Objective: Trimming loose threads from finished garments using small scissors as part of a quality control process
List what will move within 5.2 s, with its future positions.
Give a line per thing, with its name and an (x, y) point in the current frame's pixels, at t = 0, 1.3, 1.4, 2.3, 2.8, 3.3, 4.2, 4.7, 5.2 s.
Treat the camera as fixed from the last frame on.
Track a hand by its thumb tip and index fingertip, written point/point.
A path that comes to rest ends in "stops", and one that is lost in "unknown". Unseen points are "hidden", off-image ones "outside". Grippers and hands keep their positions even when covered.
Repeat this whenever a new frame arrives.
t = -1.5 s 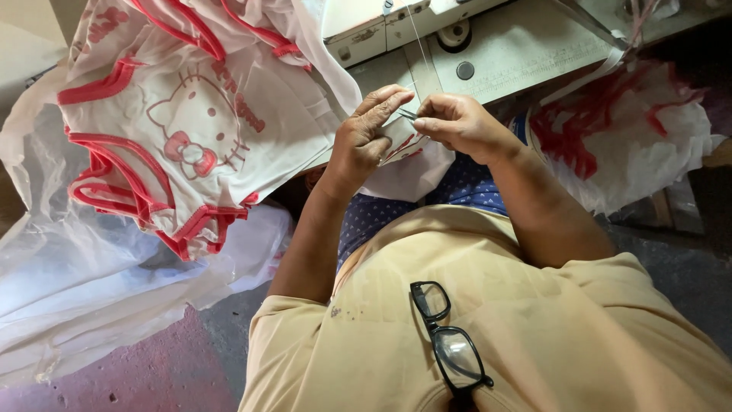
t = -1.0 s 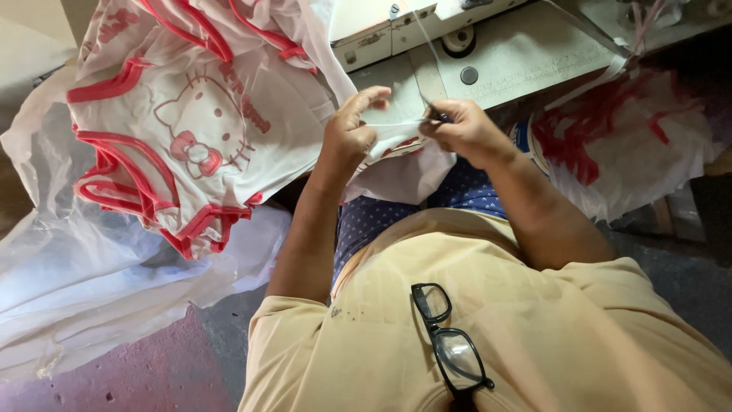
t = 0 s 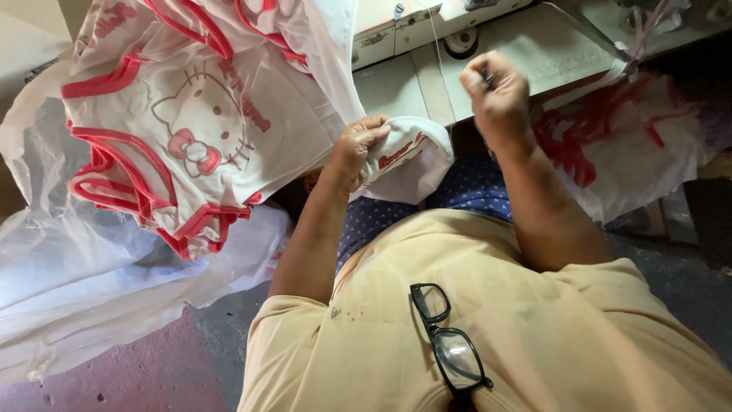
small thread snips with blue handle: (487, 79) (445, 100) (442, 111) (425, 133) (438, 122) (439, 105) (515, 53) stops
white Hello Kitty top with red trim: (403, 158) (408, 159) (407, 158) (402, 167) (405, 164) (409, 161) (392, 172) (386, 172) (357, 100)
left hand: (390, 128)/(399, 132) (397, 140)/(404, 137) (394, 135)/(400, 134) (397, 131)/(405, 132) (398, 133)/(404, 139) (399, 146)/(399, 147) (381, 141)/(391, 139) (366, 150)/(371, 144) outside
right hand: (460, 78)/(464, 85) (430, 116)/(432, 116) (427, 113)/(429, 104) (413, 139)/(412, 120) (420, 130)/(420, 108) (424, 105)/(427, 114) (391, 130)/(402, 139) (387, 150)/(393, 135) (391, 51)/(390, 66)

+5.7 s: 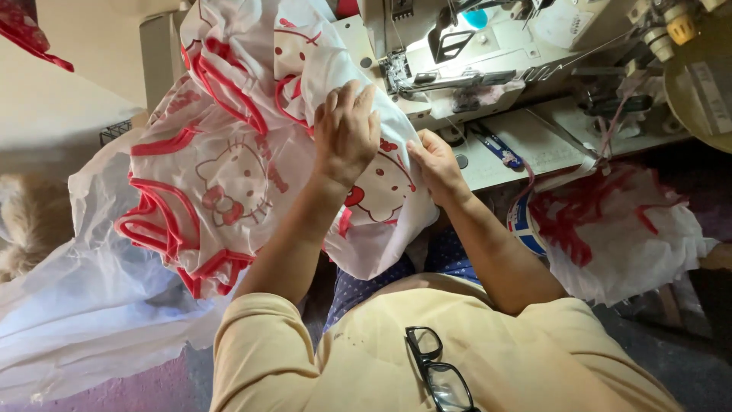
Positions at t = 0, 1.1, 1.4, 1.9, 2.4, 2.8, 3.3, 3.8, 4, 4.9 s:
white Hello Kitty top with red trim: (372, 183) (374, 164) (372, 150) (355, 142) (366, 138) (369, 138) (371, 136) (371, 133) (350, 121) (350, 114)
left hand: (370, 109)/(369, 90) (377, 77)/(376, 62) (358, 171)/(362, 160) (311, 149)/(321, 141) (368, 121)/(371, 96) (368, 119)/(371, 93) (363, 115)/(370, 90) (359, 99)/(369, 75) (391, 106)/(397, 74) (424, 103)/(436, 96)
right hand: (409, 142)/(409, 152) (409, 129)/(411, 146) (410, 132)/(407, 142) (406, 135)/(405, 144) (409, 135)/(410, 146) (412, 133)/(415, 144) (408, 132)/(423, 148) (408, 128)/(421, 143) (409, 133)/(420, 148) (407, 140)/(397, 140)

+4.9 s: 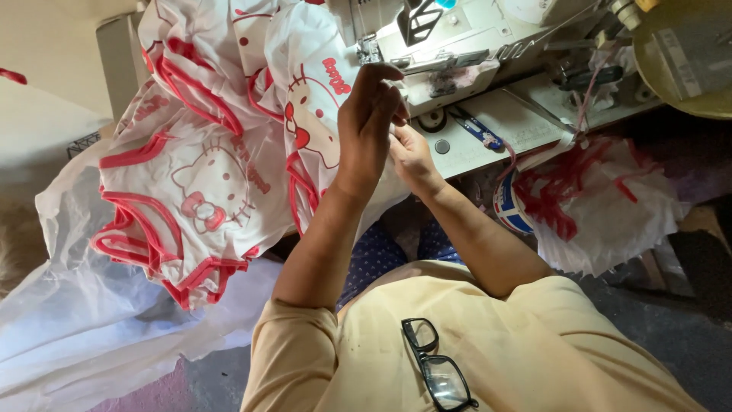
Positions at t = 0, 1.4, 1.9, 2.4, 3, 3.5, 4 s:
white Hello Kitty top with red trim: (320, 109) (336, 121) (340, 120) (344, 123) (348, 125) (347, 123) (345, 115)
left hand: (392, 92)/(404, 83) (337, 189)/(347, 168) (336, 187)/(341, 168) (341, 188)/(346, 177) (341, 193)/(348, 176) (332, 157)/(336, 134) (331, 135)/(327, 109)
right hand: (382, 131)/(373, 132) (389, 135)/(385, 142) (392, 132)/(390, 137) (393, 133)/(397, 126) (395, 148)/(392, 153) (393, 128)/(391, 136) (388, 112)/(386, 119)

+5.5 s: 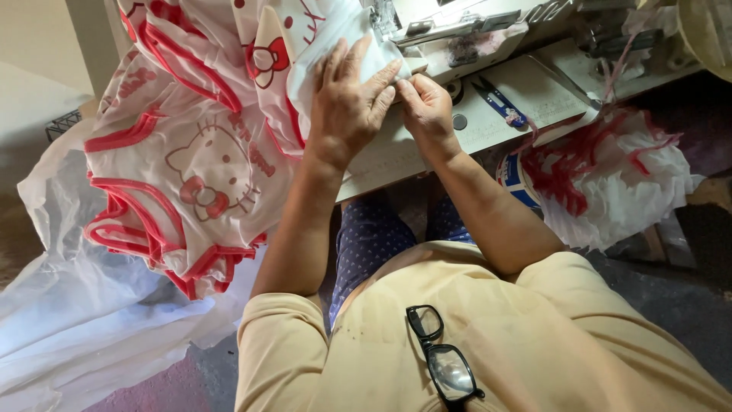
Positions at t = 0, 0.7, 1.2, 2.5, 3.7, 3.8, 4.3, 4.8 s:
small thread snips with blue handle: (501, 104) (498, 101) (512, 94) (455, 188) (372, 202) (359, 211) (333, 242) (370, 203)
white Hello Kitty top with red trim: (315, 57) (310, 78) (316, 78) (287, 162) (286, 193) (282, 189) (298, 200) (288, 222)
left hand: (394, 88)/(397, 66) (275, 102)/(276, 74) (266, 34)/(273, 22) (295, 222)/(296, 201) (274, 239)/(288, 247) (271, 237)/(284, 243) (294, 235)/(305, 241) (333, 275)/(345, 280)
right hand: (399, 80)/(413, 102) (500, 114)/(513, 93) (531, 101)/(520, 104) (446, 161)/(427, 165) (362, 215)/(352, 196) (349, 227)/(339, 205) (326, 243)/(319, 237) (384, 82)/(400, 87)

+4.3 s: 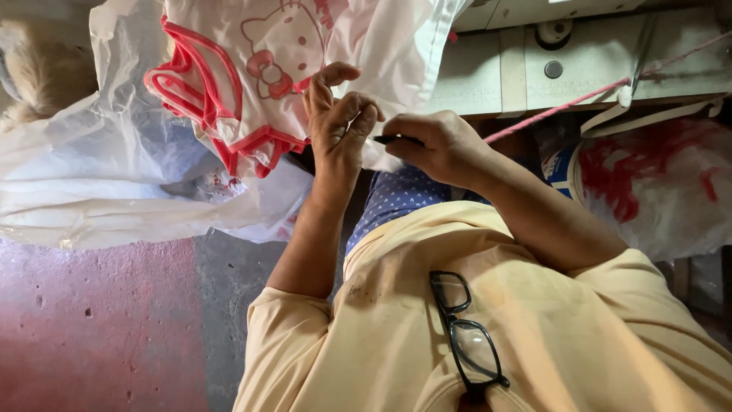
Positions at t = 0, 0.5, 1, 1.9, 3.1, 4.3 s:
small thread snips with blue handle: (398, 141) (441, 119) (477, 101) (524, 70) (544, 61) hidden
white Hello Kitty top with red trim: (389, 69) (387, 71) (384, 79) (433, 71) (440, 66) (449, 77)
left hand: (372, 108)/(380, 119) (415, 143)/(420, 159) (394, 173)/(422, 142) (407, 96)/(408, 68) (462, 80)/(466, 56) (466, 50)/(457, 60)
right hand: (391, 138)/(386, 131) outside/(509, 3) (457, 109)/(456, 83) (503, 78)/(511, 84) (524, 67)/(528, 79) (462, 82)/(469, 89)

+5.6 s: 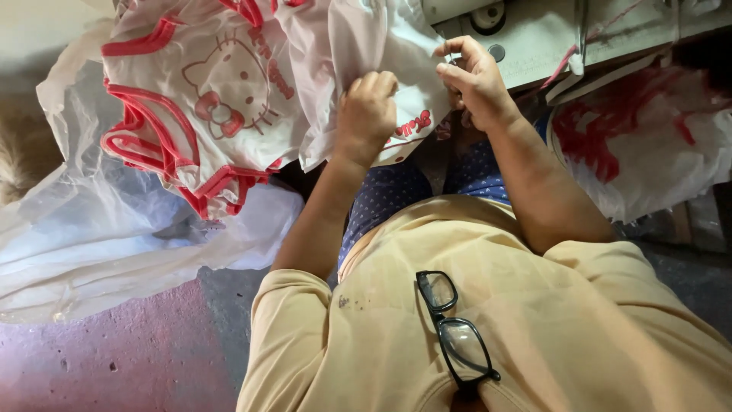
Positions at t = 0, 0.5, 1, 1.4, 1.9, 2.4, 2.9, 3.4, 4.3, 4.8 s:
small thread snips with blue handle: (455, 64) (451, 65) (462, 58) (421, 88) (456, 64) (419, 117) (408, 106) (483, 88) (465, 3) outside
white Hello Kitty top with red trim: (389, 82) (387, 82) (388, 94) (384, 96) (382, 97) (379, 96) (377, 96) (314, 100) (264, 63) (276, 67)
left hand: (387, 101)/(393, 95) (393, 113)/(392, 105) (375, 110)/(390, 99) (371, 114)/(392, 97) (370, 112)/(388, 92) (368, 111)/(387, 97) (367, 111)/(387, 99) (238, 112)/(230, 94) outside (422, 67)/(424, 34)
right hand: (438, 68)/(438, 57) (441, 77)/(433, 70) (458, 61)/(453, 55) (404, 96)/(417, 98) (432, 77)/(439, 81) (404, 119)/(409, 113) (402, 109)/(401, 104) (479, 96)/(477, 92) (456, 17)/outside outside

